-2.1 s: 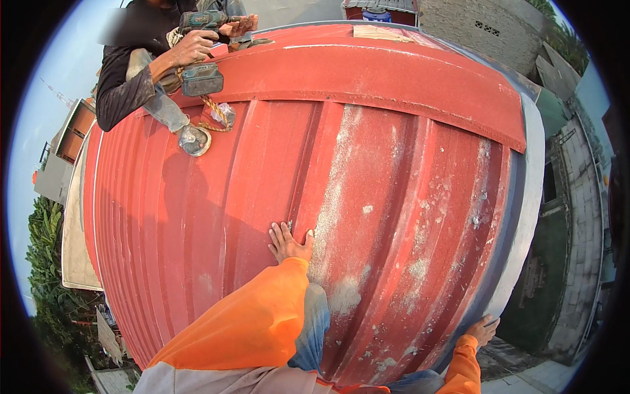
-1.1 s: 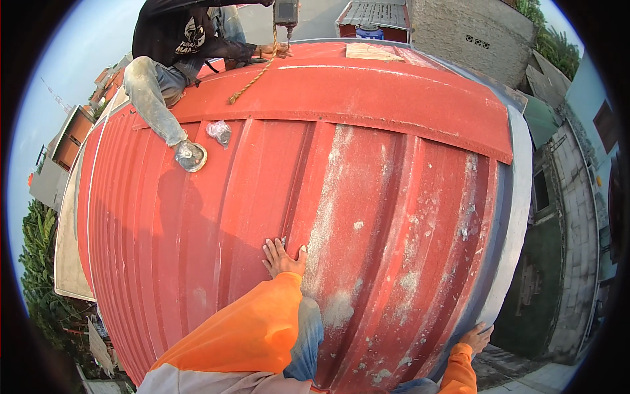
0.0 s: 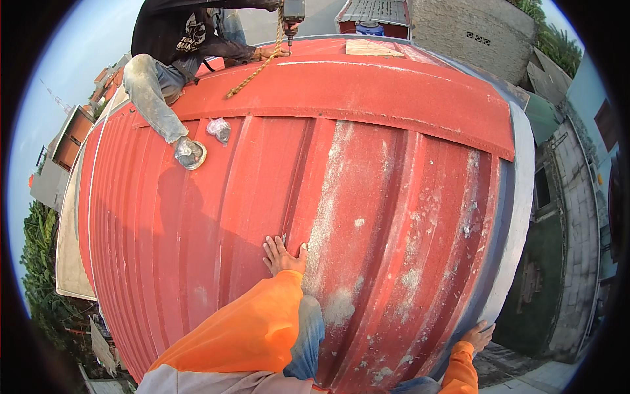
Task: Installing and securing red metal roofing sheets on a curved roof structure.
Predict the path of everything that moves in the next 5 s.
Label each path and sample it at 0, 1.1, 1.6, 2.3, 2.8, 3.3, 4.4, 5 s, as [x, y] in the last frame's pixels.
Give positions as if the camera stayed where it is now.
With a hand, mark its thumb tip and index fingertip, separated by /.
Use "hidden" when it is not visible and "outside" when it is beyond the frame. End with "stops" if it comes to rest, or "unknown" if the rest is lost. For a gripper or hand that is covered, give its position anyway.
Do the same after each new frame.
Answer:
right hand: [486, 319]/[495, 322] [486, 319]/[495, 322] [486, 320]/[495, 322] [485, 323]/[493, 328] [486, 330]/[493, 332] [487, 332]/[491, 335] [486, 330]/[493, 332] [486, 324]/[492, 328]

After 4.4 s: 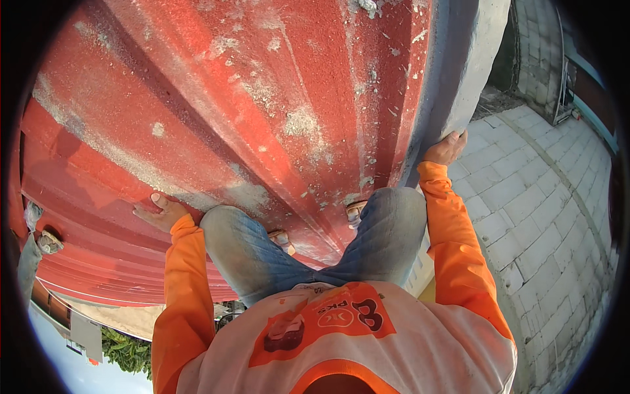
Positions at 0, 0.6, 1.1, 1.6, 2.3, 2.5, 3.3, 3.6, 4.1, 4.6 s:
left hand: [153, 188]/[135, 203] [157, 172]/[135, 191] [162, 166]/[139, 185] stops
right hand: [457, 132]/[465, 123] [453, 115]/[462, 113] [459, 112]/[454, 108] [459, 106]/[452, 106] [457, 106]/[451, 106] [456, 105]/[451, 106] [460, 104]/[455, 104] [457, 99]/[453, 100] [439, 99]/[451, 96] unknown

